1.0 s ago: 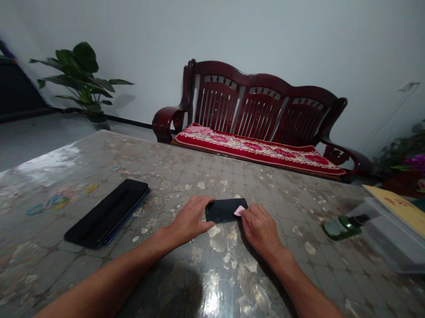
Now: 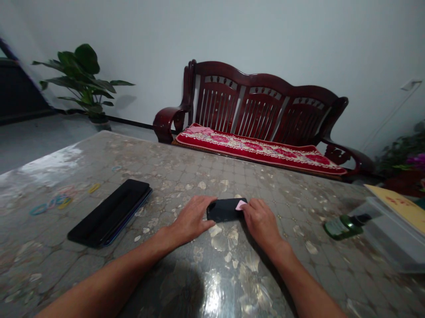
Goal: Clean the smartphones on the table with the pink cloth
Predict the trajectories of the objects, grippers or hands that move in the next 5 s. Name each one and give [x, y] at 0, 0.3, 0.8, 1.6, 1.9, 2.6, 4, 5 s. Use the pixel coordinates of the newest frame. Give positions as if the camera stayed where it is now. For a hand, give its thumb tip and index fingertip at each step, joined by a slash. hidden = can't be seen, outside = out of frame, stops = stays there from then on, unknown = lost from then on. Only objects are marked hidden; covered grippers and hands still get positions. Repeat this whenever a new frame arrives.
blue-backed smartphone: [226, 209] [226, 209] [227, 207] [232, 203] [231, 203] [232, 203] [241, 211] [243, 212]
small pink cloth: [241, 206] [239, 204] [239, 205] [243, 199] [242, 200] [243, 200] [254, 205] [255, 209]
left hand: [210, 221]/[217, 201] [209, 219]/[218, 200] [209, 218]/[218, 197] [217, 211]/[223, 190] [217, 211]/[224, 191] [216, 211]/[221, 192] [226, 219]/[231, 197] [228, 221]/[232, 199]
right hand: [245, 209]/[241, 211] [244, 207]/[240, 209] [242, 208]/[241, 209] [247, 201]/[242, 201] [245, 202]/[241, 201] [246, 204]/[242, 202] [261, 209]/[257, 210] [262, 214]/[258, 214]

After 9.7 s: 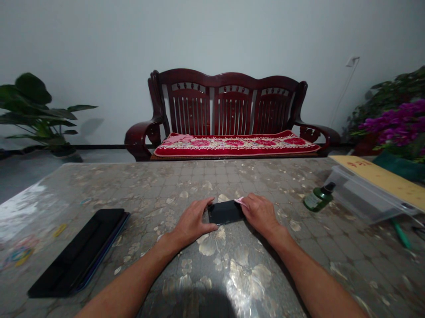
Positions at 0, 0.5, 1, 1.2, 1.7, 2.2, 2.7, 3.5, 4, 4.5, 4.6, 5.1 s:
blue-backed smartphone: [228, 212] [228, 212] [228, 211] [229, 212] [227, 211] [225, 206] [224, 202] [223, 202] [227, 200] [227, 200] [227, 200] [218, 197]
small pink cloth: [240, 201] [236, 209] [239, 205] [245, 204] [238, 208] [241, 196] [236, 195] [246, 192] [252, 191] [244, 193] [241, 193] [246, 189]
left hand: [214, 226]/[214, 200] [215, 227]/[218, 207] [215, 226]/[217, 211] [216, 226]/[217, 212] [217, 226]/[218, 212] [213, 210]/[211, 208] [212, 208]/[211, 205] [210, 206]/[209, 205] [212, 205]/[216, 200] [221, 203]/[217, 205] [223, 203]/[220, 205] [216, 202]/[219, 197]
right hand: [243, 204]/[241, 205] [237, 209]/[237, 213] [241, 206]/[241, 212] [247, 204]/[246, 208] [238, 207]/[240, 213] [242, 198]/[239, 198] [236, 199]/[234, 199] [245, 192]/[241, 190] [250, 188]/[251, 200] [241, 192]/[242, 204] [241, 192]/[241, 203] [245, 190]/[238, 185]

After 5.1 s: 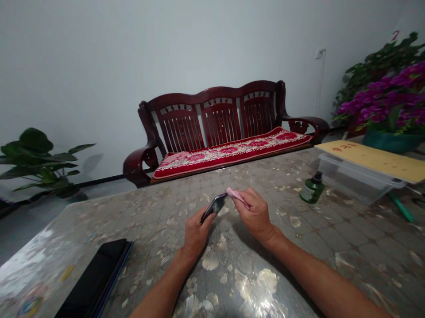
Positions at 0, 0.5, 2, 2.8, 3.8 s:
blue-backed smartphone: [214, 208] [215, 208] [226, 219] [228, 220] [222, 223]
small pink cloth: [236, 195] [233, 196] [237, 205] [236, 206] [233, 209]
left hand: [212, 213]/[215, 208] [211, 215]/[213, 214] [232, 232]/[223, 209] [226, 232]/[225, 211] [211, 241]/[209, 219]
right hand: [234, 197]/[228, 193] [234, 196]/[227, 193] [236, 203]/[238, 211] [236, 208]/[236, 208] [237, 212]/[232, 212]

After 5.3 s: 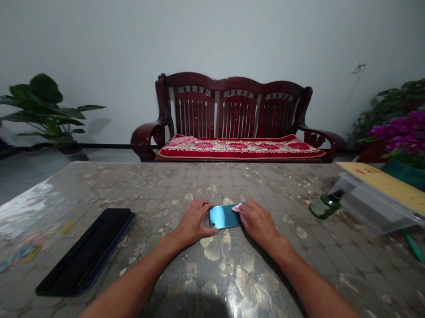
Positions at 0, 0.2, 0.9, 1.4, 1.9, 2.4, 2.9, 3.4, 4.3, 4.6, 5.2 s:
small pink cloth: [238, 208] [237, 209] [235, 212] [234, 209] [235, 205] [238, 203] [246, 206] [248, 210] [245, 214] [241, 215] [246, 207]
right hand: [243, 211]/[236, 210] [242, 212]/[236, 213] [238, 214]/[234, 215] [241, 212]/[231, 210] [243, 209]/[234, 207] [243, 207]/[235, 205] [252, 211]/[243, 208] [255, 215]/[246, 212] [251, 220]/[242, 216] [247, 221]/[237, 218] [253, 213]/[243, 209]

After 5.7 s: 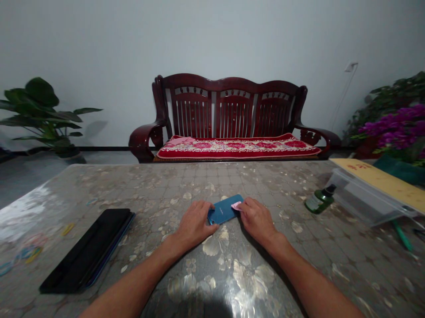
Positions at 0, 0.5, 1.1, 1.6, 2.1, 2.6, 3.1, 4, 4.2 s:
blue-backed smartphone: [225, 209] [223, 206] [232, 216] [236, 220] [233, 210] [230, 210] stops
small pink cloth: [237, 206] [237, 205] [240, 207] [250, 201] [249, 200] [245, 200] [242, 199] [240, 197] [227, 204]
left hand: [213, 224]/[214, 211] [216, 225]/[209, 212] [222, 228]/[225, 223] [220, 221]/[237, 204] [221, 226]/[224, 204] [218, 226]/[220, 203] stops
right hand: [242, 210]/[234, 209] [241, 208]/[232, 205] [247, 210]/[238, 209] [251, 204]/[245, 201] [251, 204]/[244, 200] [248, 203]/[243, 202] [246, 201]/[241, 202] [244, 199]/[238, 199] [231, 204]/[227, 206]

